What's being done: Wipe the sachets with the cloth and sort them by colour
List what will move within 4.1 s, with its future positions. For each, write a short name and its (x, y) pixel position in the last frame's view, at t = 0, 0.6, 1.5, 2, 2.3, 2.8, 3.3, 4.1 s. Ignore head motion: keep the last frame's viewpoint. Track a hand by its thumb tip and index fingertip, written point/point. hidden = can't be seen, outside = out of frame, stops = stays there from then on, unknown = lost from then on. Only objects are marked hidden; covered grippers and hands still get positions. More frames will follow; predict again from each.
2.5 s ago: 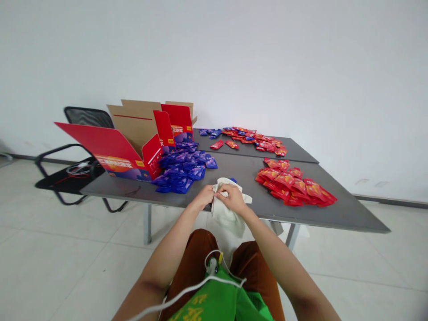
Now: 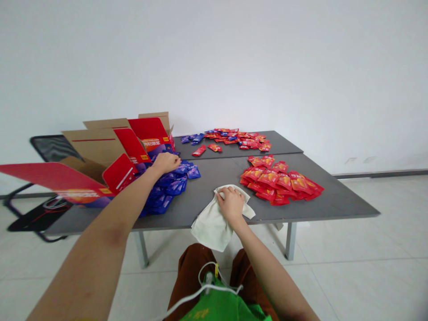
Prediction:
white cloth: (215, 223) (215, 223) (215, 217) (206, 222) (213, 228) (214, 231) (224, 206) (212, 213)
red sachet: (199, 152) (199, 152) (198, 179) (197, 204) (217, 190) hidden hidden (188, 206)
left hand: (180, 160)/(176, 164) (199, 148)/(191, 147) unknown
right hand: (218, 194)/(220, 193) (217, 194)/(219, 193) (219, 188)/(220, 185) (208, 195)/(207, 191) (201, 205)/(202, 197) (201, 204)/(201, 196) (221, 181)/(219, 175) (194, 201)/(190, 197)

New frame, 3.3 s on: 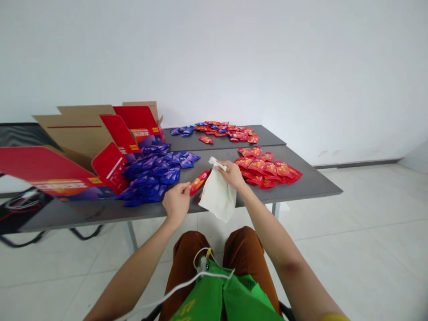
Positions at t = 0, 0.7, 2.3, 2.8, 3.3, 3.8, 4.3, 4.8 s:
white cloth: (219, 192) (207, 199) (226, 199) (226, 199) (226, 199) (202, 203) (220, 213) (227, 195)
red sachet: (207, 140) (207, 140) (207, 140) (207, 140) (209, 137) (214, 164) (219, 179) (216, 179)
right hand: (216, 167)/(214, 163) (191, 187)/(186, 184) unknown

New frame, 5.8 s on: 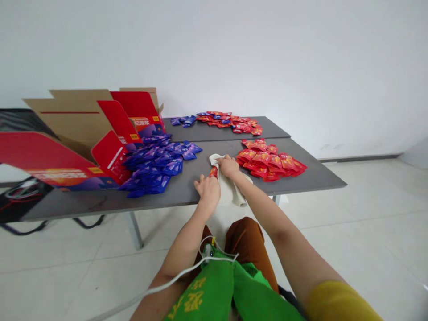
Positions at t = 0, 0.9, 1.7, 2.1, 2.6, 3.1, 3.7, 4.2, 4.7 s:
white cloth: (229, 183) (229, 186) (211, 196) (213, 192) (213, 195) (221, 195) (220, 201) (214, 184) (220, 174)
red sachet: (214, 173) (217, 166) (211, 168) (211, 166) (211, 164) (211, 163) (208, 165) (199, 174) (202, 173)
left hand: (212, 182)/(214, 185) (215, 171)/(212, 170) (207, 172)/(210, 171) (207, 178)/(209, 171) (208, 179)/(210, 170) (204, 180)/(209, 171) (202, 183)/(205, 174) (201, 185)/(209, 171) (197, 176)/(200, 170)
right hand: (218, 163)/(214, 161) (225, 155)/(224, 153) (202, 180)/(200, 177) (205, 164)/(210, 167) (203, 166)/(208, 168) (202, 183)/(203, 180) (199, 177)/(201, 177) (205, 164)/(209, 164) (213, 146)/(211, 142)

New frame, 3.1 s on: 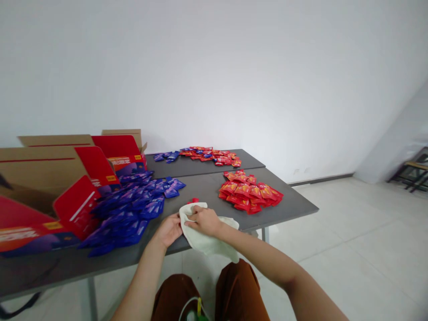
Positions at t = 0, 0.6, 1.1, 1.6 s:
white cloth: (207, 235) (206, 244) (199, 224) (203, 214)
red sachet: (195, 202) (191, 205) (182, 216) (185, 214)
left hand: (188, 222)/(192, 211) (186, 226)/(189, 215) (185, 229)/(193, 211) (180, 218)/(183, 211)
right hand: (186, 225)/(187, 221) (183, 219)/(185, 218) (189, 202)/(193, 202) (195, 186)/(194, 181)

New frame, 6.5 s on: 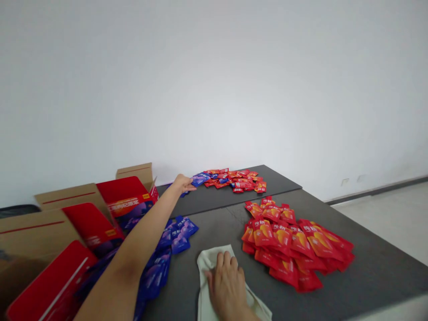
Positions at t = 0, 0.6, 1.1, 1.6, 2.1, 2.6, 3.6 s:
white cloth: (221, 281) outside outside outside outside (217, 264) outside
blue sachet: (187, 190) (205, 292) (213, 283) (220, 274) hidden hidden (187, 317)
left hand: (197, 179)/(194, 180) (203, 292)/(202, 286) (200, 309)/(199, 307) (194, 303)/(197, 299) (189, 308)/(197, 303) unknown
right hand: (213, 272)/(218, 260) (233, 277)/(238, 261) (194, 305)/(200, 287) (190, 305)/(198, 285) (189, 305)/(194, 286) (210, 237)/(217, 225) outside/(205, 318)

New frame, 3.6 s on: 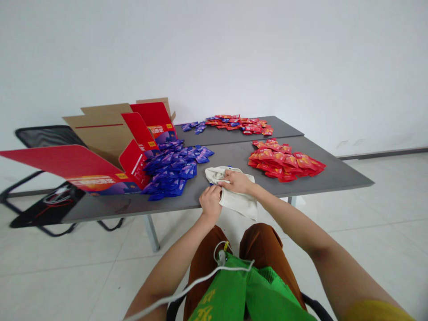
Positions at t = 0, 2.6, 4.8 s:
blue sachet: (200, 129) (200, 129) (217, 129)
left hand: (222, 192)/(221, 194) (161, 154)/(152, 152) (211, 134)/(211, 128)
right hand: (218, 185)/(224, 188) (215, 183)/(219, 185) (226, 180)/(230, 171)

